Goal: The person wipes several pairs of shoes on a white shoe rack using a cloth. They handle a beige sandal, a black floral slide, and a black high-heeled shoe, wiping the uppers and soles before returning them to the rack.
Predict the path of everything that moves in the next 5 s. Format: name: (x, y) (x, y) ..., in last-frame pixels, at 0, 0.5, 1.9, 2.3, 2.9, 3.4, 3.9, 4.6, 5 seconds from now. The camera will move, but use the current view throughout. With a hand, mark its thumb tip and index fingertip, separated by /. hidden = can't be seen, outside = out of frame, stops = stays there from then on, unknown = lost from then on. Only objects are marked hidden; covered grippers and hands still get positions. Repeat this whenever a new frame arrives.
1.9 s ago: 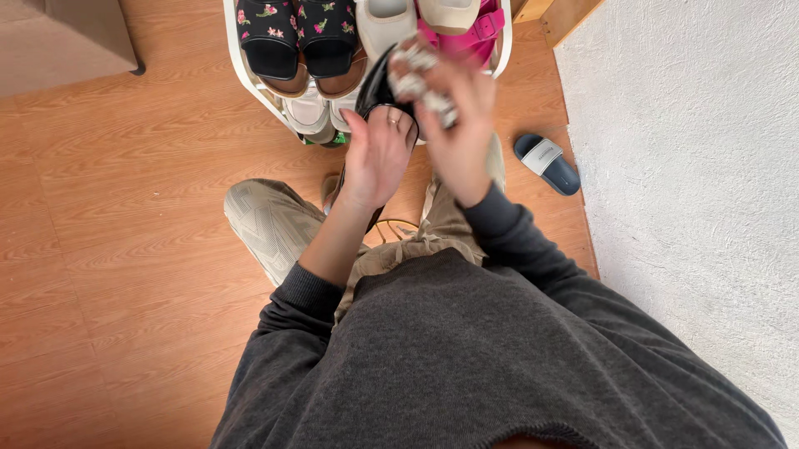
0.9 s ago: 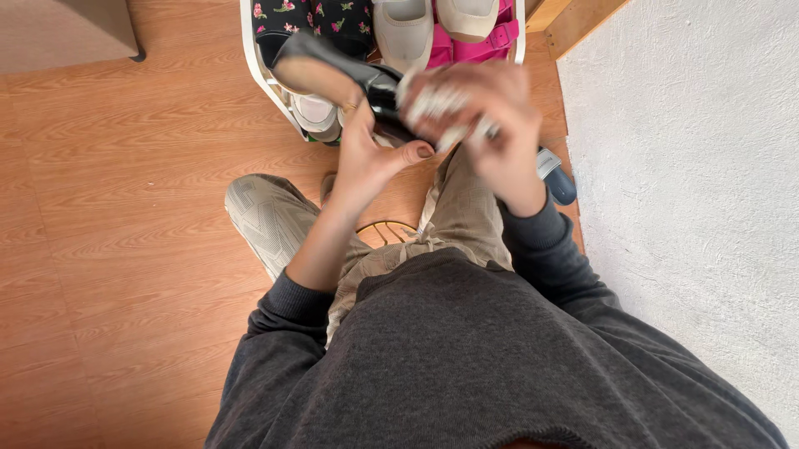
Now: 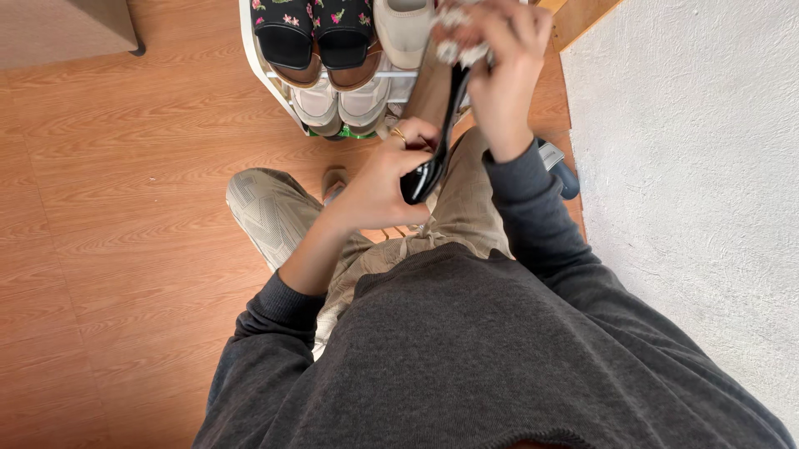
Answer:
black patent high-heeled shoe: (436, 115) (425, 123) (376, 96) (372, 99) (396, 121) (398, 120) (411, 110) (360, 94) (359, 112)
brown and white striped cloth: (461, 35) (455, 48) (411, 74) (418, 71) (447, 35) (446, 39) (449, 43) (399, 105) (399, 100)
left hand: (427, 207)/(426, 178) (415, 214)/(414, 185) (293, 84)/(328, 124) (346, 126)/(327, 148) (361, 167)/(325, 171) (382, 186)/(354, 197) (425, 191)/(404, 195) (330, 124)/(385, 77) (370, 144)/(395, 84)
right hand: (490, 58)/(466, 12) (471, 61)/(457, 33) (416, 96)/(423, 56) (435, 87)/(413, 49) (463, 55)/(449, 4) (440, 51)/(452, 18) (448, 55)/(455, 23) (414, 115)/(390, 81) (407, 115)/(381, 88)

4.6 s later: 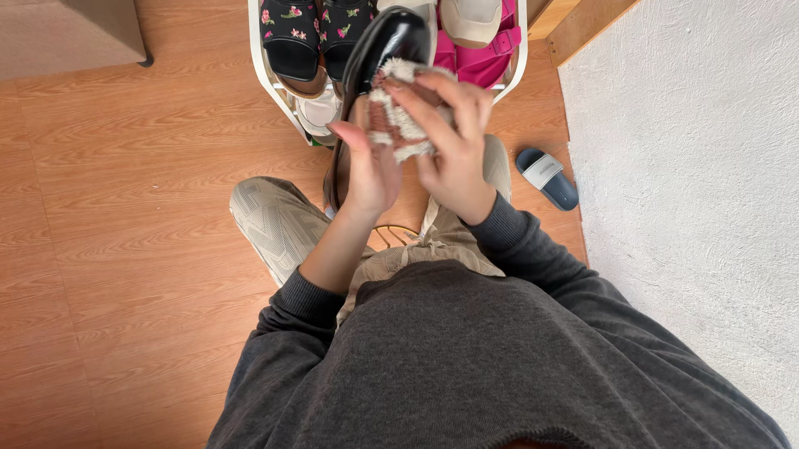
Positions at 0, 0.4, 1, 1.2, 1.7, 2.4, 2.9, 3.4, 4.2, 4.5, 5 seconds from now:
black patent high-heeled shoe: (363, 100) (363, 117) (374, 122) (368, 105) (351, 99) (331, 74) (369, 92) (378, 93) (381, 132) (393, 134) (414, 137)
brown and white striped cloth: (402, 110) (402, 106) (446, 58) (403, 119) (402, 134) (395, 130) (412, 122) (416, 96) (410, 152) (423, 159) (439, 157)
left hand: (334, 128)/(388, 83) (374, 148)/(398, 90) (384, 163)/(409, 107) (331, 141)/(389, 88) (299, 121)/(359, 73) (400, 179)/(394, 120) (379, 197)/(376, 171) (379, 209)/(364, 191) (378, 215)/(373, 200) (400, 212)/(411, 173) (414, 211)/(418, 180)
right hand: (416, 120)/(393, 86) (410, 120)/(384, 93) (467, 76)/(443, 24) (418, 133)/(386, 109) (396, 149)/(383, 132) (404, 139)/(388, 117) (409, 125)/(400, 105) (457, 118)/(414, 79) (408, 168)/(408, 136) (419, 168)/(425, 147) (436, 162)/(437, 146)

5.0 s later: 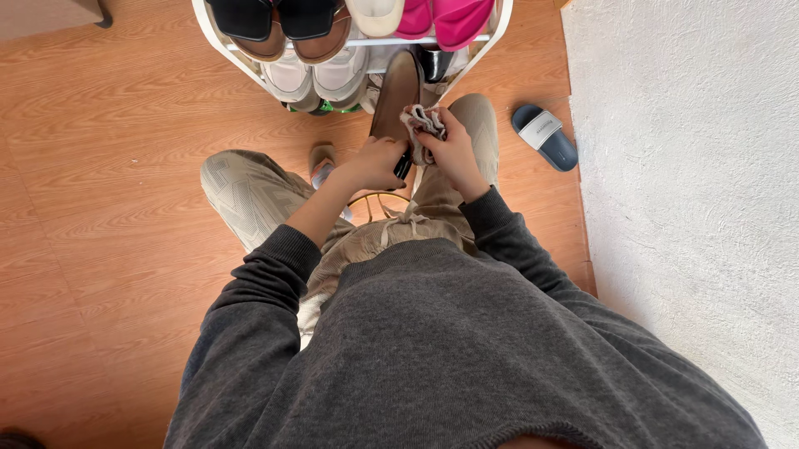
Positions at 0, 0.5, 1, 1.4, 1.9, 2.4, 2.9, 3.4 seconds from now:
black patent high-heeled shoe: (397, 106) (391, 78) (385, 67) (396, 68) (389, 74) stops
brown and white striped cloth: (422, 128) (429, 112) (430, 99) (428, 97) (413, 90) stops
left hand: (400, 186)/(403, 153) (401, 134)/(403, 104) (401, 93)/(397, 60) (402, 81)/(399, 51) (387, 90)/(386, 50) (386, 115)/(395, 62) (383, 113)/(404, 79) (383, 109)/(404, 76)
right hand: (419, 134)/(420, 115) (427, 115)/(438, 90) (430, 105)/(436, 82) (428, 103)/(433, 79) (416, 99)/(414, 77) (412, 102)/(414, 74) (418, 101)/(413, 81) (415, 100)/(413, 84)

